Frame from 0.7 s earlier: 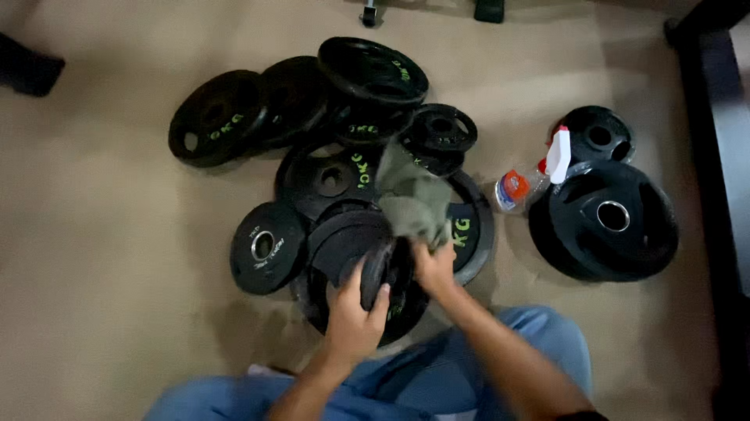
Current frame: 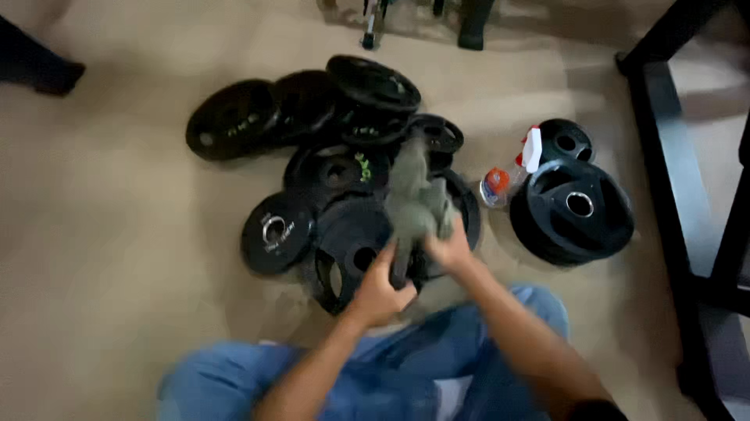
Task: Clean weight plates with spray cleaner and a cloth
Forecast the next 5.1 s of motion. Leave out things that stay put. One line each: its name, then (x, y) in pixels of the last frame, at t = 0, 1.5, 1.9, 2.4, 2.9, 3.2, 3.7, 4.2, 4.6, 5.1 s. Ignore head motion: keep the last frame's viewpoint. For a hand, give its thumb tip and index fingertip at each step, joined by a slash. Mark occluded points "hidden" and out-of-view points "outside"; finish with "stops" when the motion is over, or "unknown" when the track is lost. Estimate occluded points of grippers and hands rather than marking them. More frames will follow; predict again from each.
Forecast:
small black weight plate with grip slots: (402, 251) (383, 245) (387, 261) (381, 269) (376, 267) (371, 269) (368, 271) (374, 265) stops
gray-green cleaning cloth: (416, 201) (403, 260) (400, 261) (405, 299) (401, 267) (374, 246) (375, 228) (405, 265) (367, 243) (374, 242)
left hand: (411, 292)/(404, 242) (376, 249)/(359, 225) (389, 265)/(368, 235) (341, 267)/(360, 261) (350, 255)/(357, 241) (340, 252)/(352, 246) (314, 259)/(347, 243) (312, 260)/(348, 238) (315, 249)/(347, 239) (313, 257)/(346, 240)
right hand: (419, 240)/(417, 213) (396, 260)/(398, 240) (396, 279)/(396, 265) (394, 324)/(391, 314) (395, 282)/(395, 282) (373, 263)/(375, 243) (378, 260)/(382, 240) (397, 284)/(401, 283) (367, 270)/(370, 248) (368, 262)/(380, 240)

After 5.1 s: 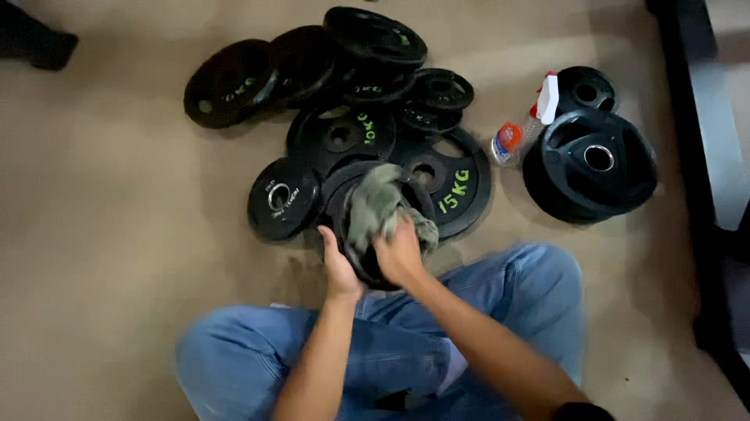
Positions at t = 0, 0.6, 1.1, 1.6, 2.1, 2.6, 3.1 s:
gray-green cleaning cloth: (381, 207) (377, 207) (386, 227) (381, 214) (396, 250) (406, 243) (345, 236)
right hand: (376, 228)/(388, 205) (378, 227)/(380, 213) (388, 252)/(396, 238) (403, 241)/(398, 218) (388, 231)/(393, 233) (387, 240)/(395, 230) (372, 242)/(360, 220)

